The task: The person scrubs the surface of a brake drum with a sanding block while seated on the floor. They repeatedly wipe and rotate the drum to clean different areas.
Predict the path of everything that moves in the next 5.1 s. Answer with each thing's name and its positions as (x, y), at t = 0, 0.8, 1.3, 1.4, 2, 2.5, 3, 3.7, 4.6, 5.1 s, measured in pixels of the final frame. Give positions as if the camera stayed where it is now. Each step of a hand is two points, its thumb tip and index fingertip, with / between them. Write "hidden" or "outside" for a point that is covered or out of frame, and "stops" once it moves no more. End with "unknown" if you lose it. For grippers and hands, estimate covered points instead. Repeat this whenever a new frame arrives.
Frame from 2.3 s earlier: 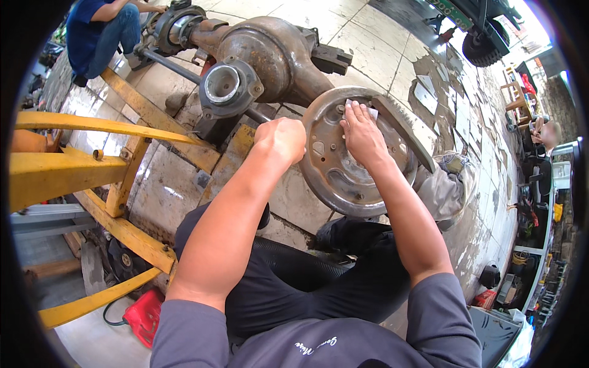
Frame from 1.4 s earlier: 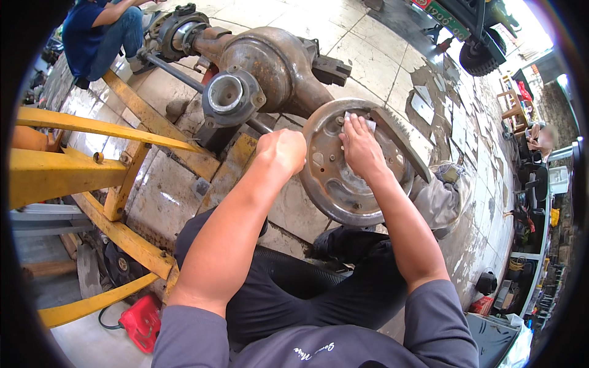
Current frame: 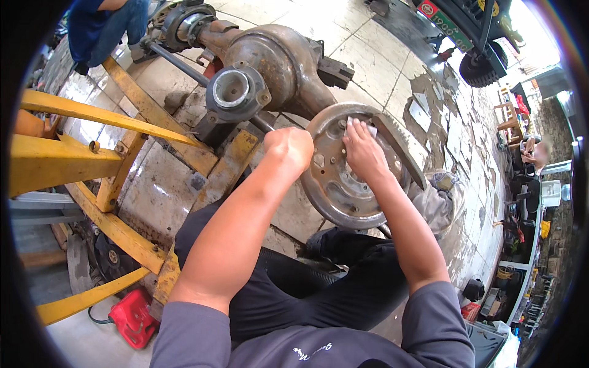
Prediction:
right hand: (346, 138)/(351, 121) (347, 134)/(353, 117) (350, 136)/(355, 121) (349, 133)/(354, 118) (348, 139)/(353, 123) (369, 125)/(371, 117) (348, 140)/(353, 124) (345, 138)/(351, 122) stops

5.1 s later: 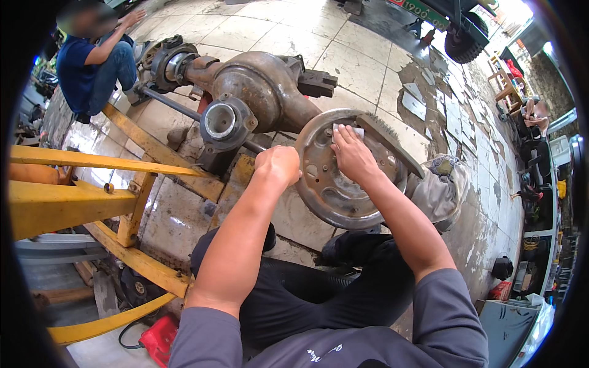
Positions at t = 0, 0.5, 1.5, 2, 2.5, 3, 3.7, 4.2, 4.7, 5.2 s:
small white sandpaper piece: (351, 132) (350, 131) (352, 144) (345, 149) (339, 151) (336, 148) stops
right hand: (335, 149)/(338, 132) (334, 146)/(338, 128) (328, 154)/(336, 137) (324, 163)/(330, 144) (315, 163)/(320, 145) stops

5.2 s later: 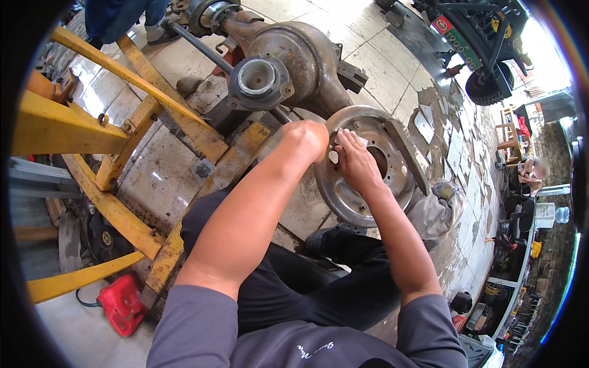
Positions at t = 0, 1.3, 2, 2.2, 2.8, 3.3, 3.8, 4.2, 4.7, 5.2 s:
small white sandpaper piece: (355, 140) (362, 138) (343, 136) (376, 129) (364, 116) (370, 138) (371, 134) (367, 139) (363, 137) (352, 137)
right hand: (339, 149)/(341, 136) (340, 145)/(348, 131) (349, 145)/(350, 137) (378, 139)/(377, 130) (354, 126)/(361, 114) (357, 149)/(358, 135) (371, 146)/(371, 131) (354, 156)/(356, 139) (350, 154)/(353, 137) (339, 150)/(345, 135)

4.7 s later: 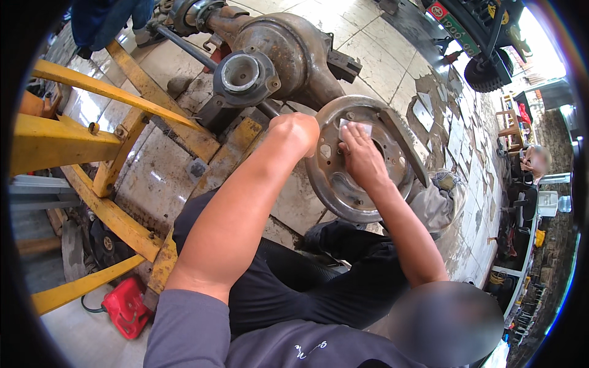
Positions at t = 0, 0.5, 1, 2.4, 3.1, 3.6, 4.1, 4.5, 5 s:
small white sandpaper piece: (356, 128) (344, 128) (364, 126) (352, 126) (351, 126) (348, 127) (346, 127) (376, 119) (348, 125)
right hand: (344, 146)/(346, 128) (332, 143)/(337, 126) (359, 139)/(365, 125) (355, 150)/(348, 127) (346, 141)/(350, 126) (344, 142)/(347, 127) (342, 145)/(345, 131) (369, 132)/(368, 122) (343, 141)/(346, 127)

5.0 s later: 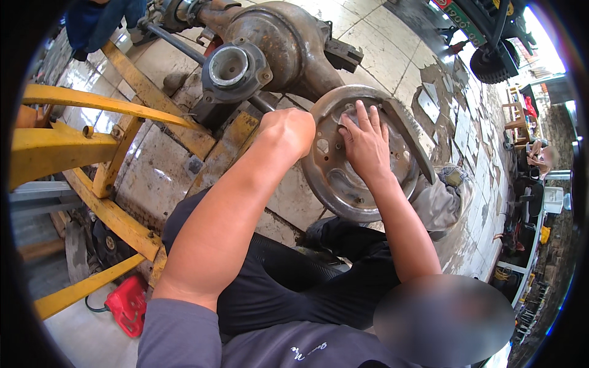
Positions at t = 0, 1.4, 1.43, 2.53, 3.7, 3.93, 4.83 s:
right hand: (344, 134)/(346, 119) (331, 131)/(333, 117) (332, 131)/(335, 117) (339, 133)/(341, 119) (345, 132)/(346, 118) (345, 133)/(347, 120) (349, 133)/(352, 119)

